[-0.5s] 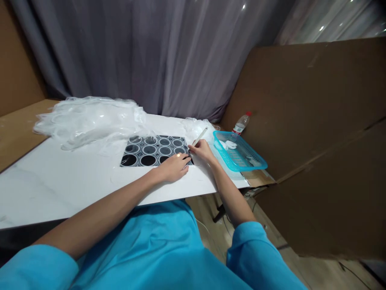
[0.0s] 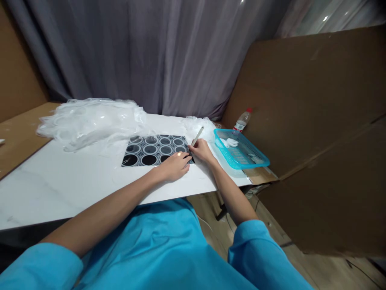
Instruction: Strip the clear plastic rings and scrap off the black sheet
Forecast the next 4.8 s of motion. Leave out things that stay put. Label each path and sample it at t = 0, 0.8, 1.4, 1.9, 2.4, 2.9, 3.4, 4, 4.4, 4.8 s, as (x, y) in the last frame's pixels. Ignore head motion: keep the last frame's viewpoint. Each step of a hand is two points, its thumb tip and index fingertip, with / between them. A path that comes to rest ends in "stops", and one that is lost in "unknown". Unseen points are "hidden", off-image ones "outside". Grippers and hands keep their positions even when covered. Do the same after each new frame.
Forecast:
white tweezers: (197, 137) (185, 140) (220, 115) (186, 137) (185, 138) (185, 139) (187, 142) stops
right hand: (189, 146)/(192, 149) (189, 147)/(188, 147) (214, 118)/(215, 120) (179, 149)/(182, 151) stops

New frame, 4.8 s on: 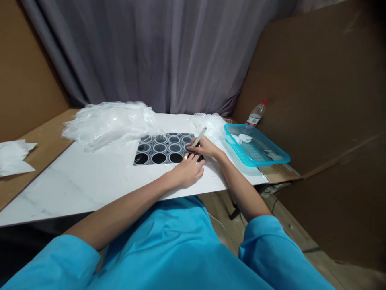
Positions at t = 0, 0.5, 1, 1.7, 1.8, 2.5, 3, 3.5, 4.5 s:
white tweezers: (198, 139) (195, 143) (205, 136) (217, 128) (214, 129) (186, 136) stops
left hand: (204, 169)/(206, 163) (205, 169)/(206, 164) (204, 169)/(204, 162) (204, 168)/(206, 160) (204, 166)/(206, 159) (186, 164)/(184, 155) (183, 166)/(184, 157) stops
right hand: (188, 148)/(192, 150) (188, 149)/(191, 151) (187, 146)/(189, 149) (214, 129)/(216, 130) (210, 129)/(211, 132) (174, 146)/(179, 146) (175, 148)/(180, 148) stops

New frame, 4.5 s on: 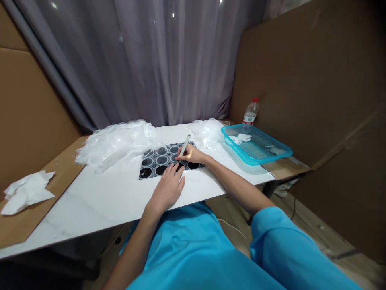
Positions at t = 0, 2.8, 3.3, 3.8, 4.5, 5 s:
white tweezers: (184, 147) hidden hidden (196, 138) (192, 142) (197, 133)

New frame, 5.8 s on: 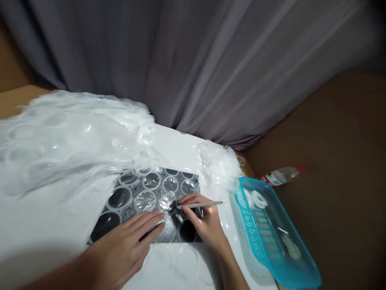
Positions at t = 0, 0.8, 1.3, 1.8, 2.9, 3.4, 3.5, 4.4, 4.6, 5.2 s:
white tweezers: (200, 205) (182, 222) (176, 246) (186, 229) (168, 207) (169, 212) (169, 219) (224, 182) (183, 194) (142, 205)
left hand: (143, 243)/(168, 227) (147, 246)/(165, 226) (149, 246)/(165, 227) (148, 246)/(165, 226) (135, 255)/(150, 229) (135, 260)/(148, 229) (135, 260)/(148, 230) (132, 265)/(148, 228) (133, 260)/(146, 223) (131, 265)/(144, 226)
right hand: (183, 204)/(182, 208) (170, 220)/(166, 223) (168, 225)/(163, 229) (179, 210)/(171, 207) (148, 209)/(150, 212) (148, 213)/(148, 215) (147, 216)/(145, 219) (210, 173)/(213, 173) (164, 189)/(165, 191) (120, 208)/(121, 213)

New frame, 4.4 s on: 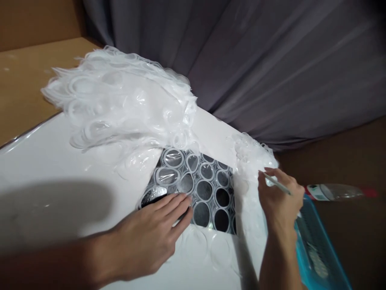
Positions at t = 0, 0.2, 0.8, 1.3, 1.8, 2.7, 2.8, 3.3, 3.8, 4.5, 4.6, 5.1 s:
white tweezers: (279, 185) (242, 188) (197, 188) (198, 190) (196, 204) (288, 178) (285, 182) (265, 200) (280, 202) (265, 197) stops
left hand: (180, 239)/(194, 210) (180, 235)/(192, 204) (177, 239)/(190, 207) (177, 237)/(188, 206) (177, 238)/(187, 207) (177, 235)/(190, 207) (183, 234)/(194, 206) (241, 223)/(240, 209) (237, 217)/(242, 203) (232, 215)/(241, 203) stops
right hand: (261, 171)/(262, 172) (216, 176)/(217, 179) (175, 185)/(176, 190) (176, 186)/(174, 191) (174, 189)/(169, 194) (268, 154)/(269, 154) (268, 165)/(269, 165) (245, 190)/(240, 193) (259, 189)/(255, 191) (252, 192)/(248, 190) (252, 192)/(247, 189) (251, 192)/(249, 193)

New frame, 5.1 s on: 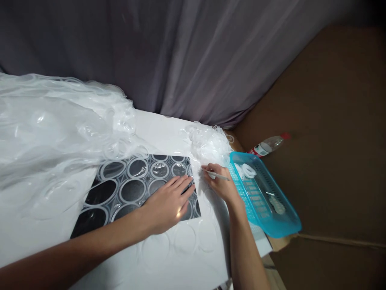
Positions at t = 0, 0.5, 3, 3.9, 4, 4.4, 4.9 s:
white tweezers: (216, 175) (219, 173) (239, 137) (216, 156) (217, 154) (247, 125) (224, 156)
clear plastic scrap: (198, 169) (200, 165) (222, 147) hidden hidden hidden hidden
right hand: (205, 173)/(204, 175) (205, 166)/(206, 171) (226, 143)/(228, 140) (210, 165)/(212, 167) (211, 162)/(213, 164) (233, 133)/(236, 136) (208, 164)/(210, 166)

